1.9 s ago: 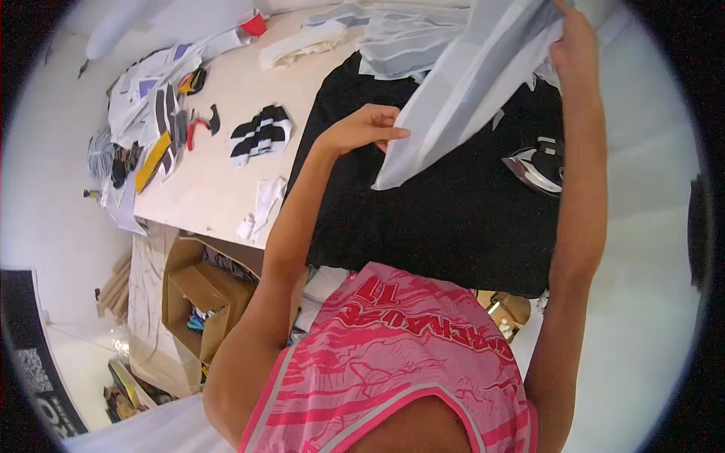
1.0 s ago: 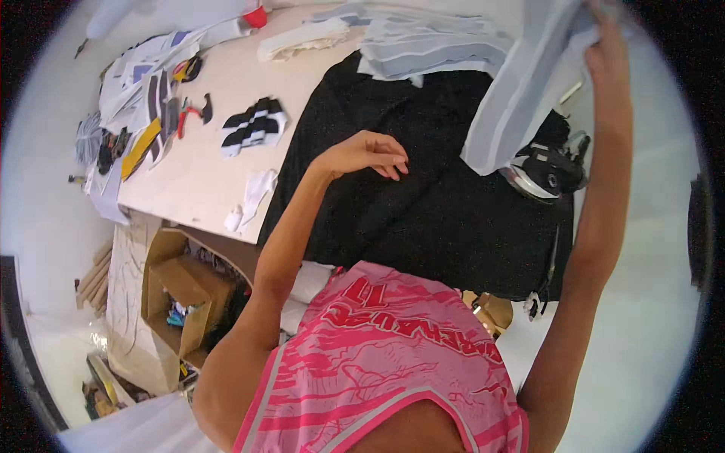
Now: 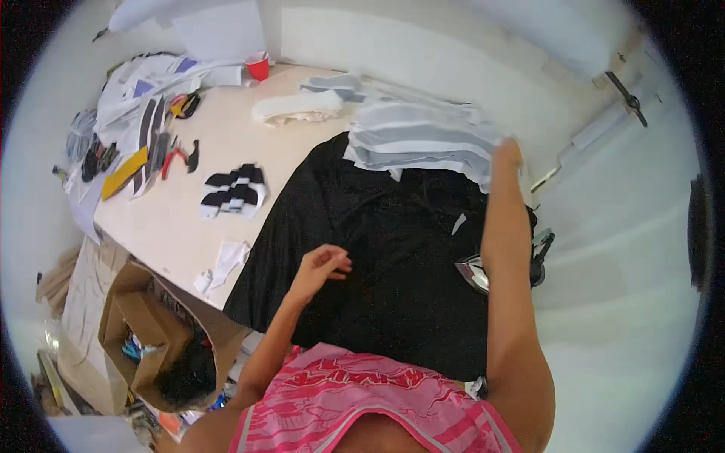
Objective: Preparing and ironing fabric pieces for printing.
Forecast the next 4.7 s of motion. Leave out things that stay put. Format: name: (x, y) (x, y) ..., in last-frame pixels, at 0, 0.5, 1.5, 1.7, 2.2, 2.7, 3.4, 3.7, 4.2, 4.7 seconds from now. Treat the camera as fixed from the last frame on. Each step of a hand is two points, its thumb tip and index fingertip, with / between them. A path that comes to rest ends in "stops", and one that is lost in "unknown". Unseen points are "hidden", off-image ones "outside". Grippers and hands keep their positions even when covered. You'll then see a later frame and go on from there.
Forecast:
grey and white fabric panel: (425, 136) (459, 150) stops
white fabric panel with two dark curved stripes: (233, 190) (241, 188) (251, 180) (254, 182) (247, 185) (230, 148) (401, 264) (358, 404) (332, 386) (424, 390)
left hand: (347, 253)/(352, 251) (274, 192)/(265, 189) (249, 177)/(247, 180) (253, 182)/(251, 186) (234, 151)/(231, 157) (184, 69)/(205, 71) unknown
right hand: (512, 144)/(520, 139) (610, 142)/(609, 128) (363, 298)/(360, 289) (363, 301)/(360, 293) unknown

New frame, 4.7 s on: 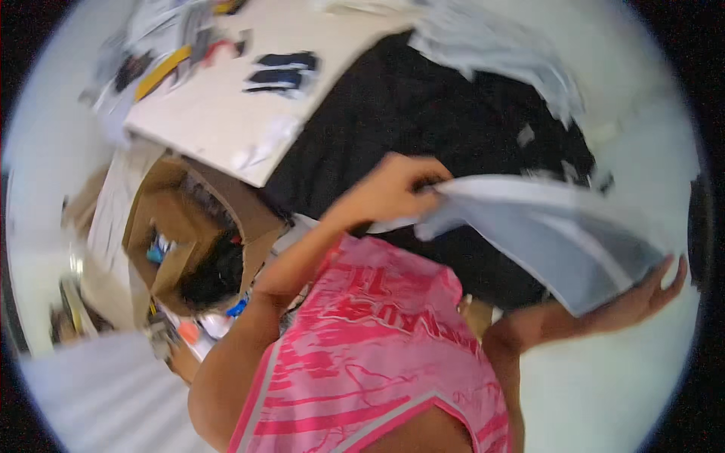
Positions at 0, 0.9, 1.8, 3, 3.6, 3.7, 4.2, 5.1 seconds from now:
white fabric panel with two dark curved stripes: (538, 232) (478, 215) (473, 213) (474, 219) stops
left hand: (432, 196)/(443, 179) (412, 171)/(413, 161) (403, 177)/(392, 180) (394, 168)/(403, 146) (390, 146)/(392, 121) (388, 147)/(389, 121) unknown
right hand: (665, 254)/(673, 251) (550, 250)/(551, 245) (551, 249)/(553, 245) (508, 239)/(533, 232) (456, 203)/(473, 186) (439, 201)/(453, 182) (399, 204)/(409, 169) (398, 197)/(407, 168)

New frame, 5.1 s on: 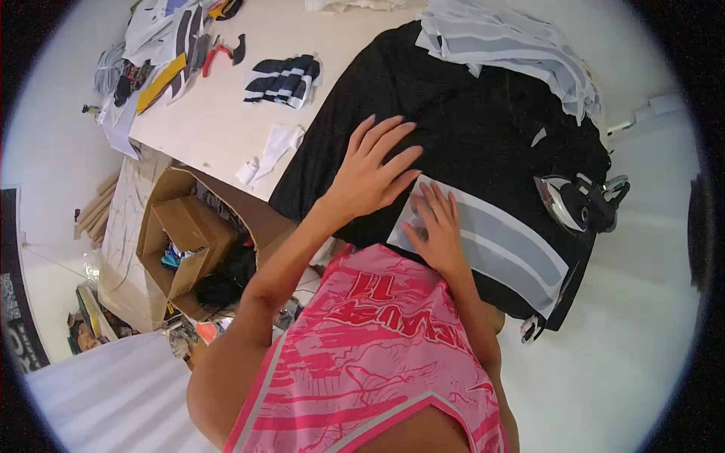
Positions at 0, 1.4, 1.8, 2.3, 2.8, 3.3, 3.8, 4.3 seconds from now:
left hand: (410, 172)/(417, 148) (455, 269)/(487, 272) (448, 278)/(492, 291) (443, 284)/(463, 288) (445, 294)/(456, 290) (449, 304)/(457, 293) (443, 294)/(465, 298) (451, 244)/(477, 239)
right hand: (405, 225)/(414, 195) (439, 307)/(460, 256) (441, 312)/(472, 251) (438, 296)/(466, 293) (426, 299)/(456, 297) (431, 305)/(465, 305) (453, 297)/(471, 300) (460, 277)/(492, 270)

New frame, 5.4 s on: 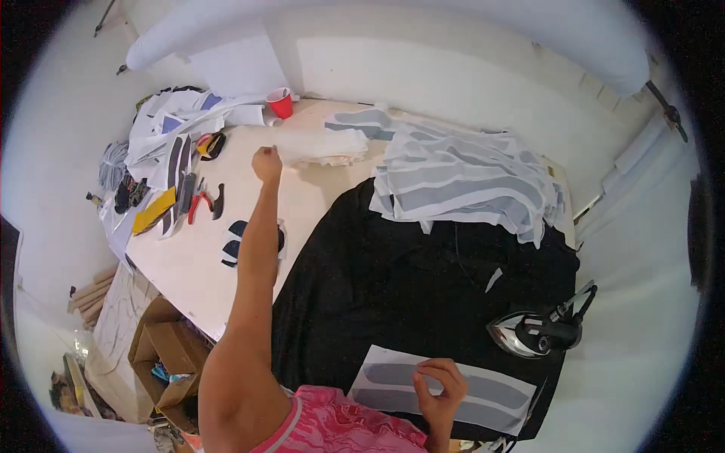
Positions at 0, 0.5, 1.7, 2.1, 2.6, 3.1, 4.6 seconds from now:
long translucent white interfacing strip: (317, 145) (284, 144) (373, 420) (365, 408) (365, 419) (367, 395) (349, 408)
left hand: (276, 147)/(273, 152) (251, 102)/(249, 92) (363, 411)/(365, 405) (351, 401)/(334, 397) (329, 417)/(324, 405) (329, 379)/(331, 378) (365, 407)/(365, 403)
right hand: (413, 376)/(420, 371) (408, 417)/(416, 414) (482, 425)/(486, 411) (478, 420)/(476, 413) (470, 426)/(476, 417) (457, 430)/(456, 428) (433, 422)/(441, 416)

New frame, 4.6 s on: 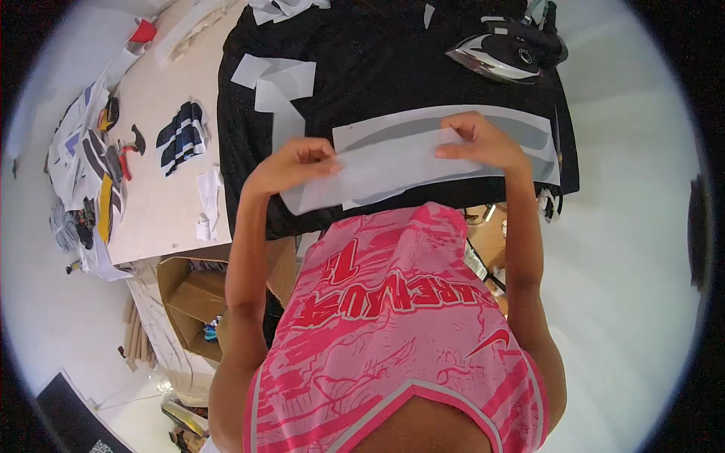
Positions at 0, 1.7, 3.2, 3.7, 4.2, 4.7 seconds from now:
long translucent white interfacing strip: (317, 183) (348, 170) (293, 161) (298, 169) (305, 163) (315, 167)
left hand: (337, 173)/(336, 170) (234, 203)/(233, 195) (181, 208)/(181, 208) (191, 198)/(187, 194) (293, 161)/(284, 151) (301, 154)/(296, 151)
right hand: (439, 158)/(446, 147) (623, 152)/(622, 132) (439, 129)/(450, 131) (441, 128)/(452, 128) (446, 125)/(453, 121) (454, 118)/(459, 116)

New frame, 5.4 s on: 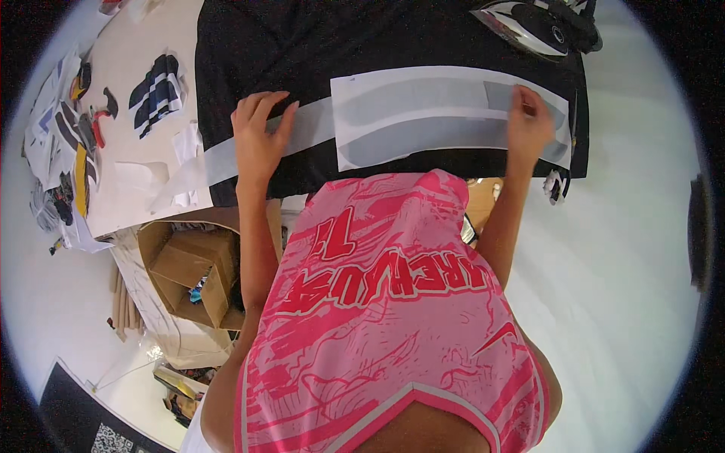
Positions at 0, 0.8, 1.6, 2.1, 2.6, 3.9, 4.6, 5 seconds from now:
long translucent white interfacing strip: (308, 123) (258, 141) (258, 141) (294, 124) (292, 128) (291, 126) (242, 149) (237, 154)
large scissors with cloth-wrapped handles: (563, 165) (560, 163) (460, 229) (335, 222) (319, 206) (314, 200) (306, 172) (312, 176)
left hand: (294, 108)/(288, 99) (321, 130)/(322, 116) (300, 137)/(299, 105) (285, 118)/(285, 98) (278, 116)/(279, 97) (273, 112)/(275, 94) (272, 110)/(271, 99) (272, 112)/(272, 100)
right hand: (515, 92)/(520, 89) (552, 177)/(562, 170) (448, 267)/(447, 255) (320, 265)/(340, 254) (303, 240)/(323, 234) (291, 242)/(319, 228) (290, 210)/(308, 205) (298, 213)/(312, 211)

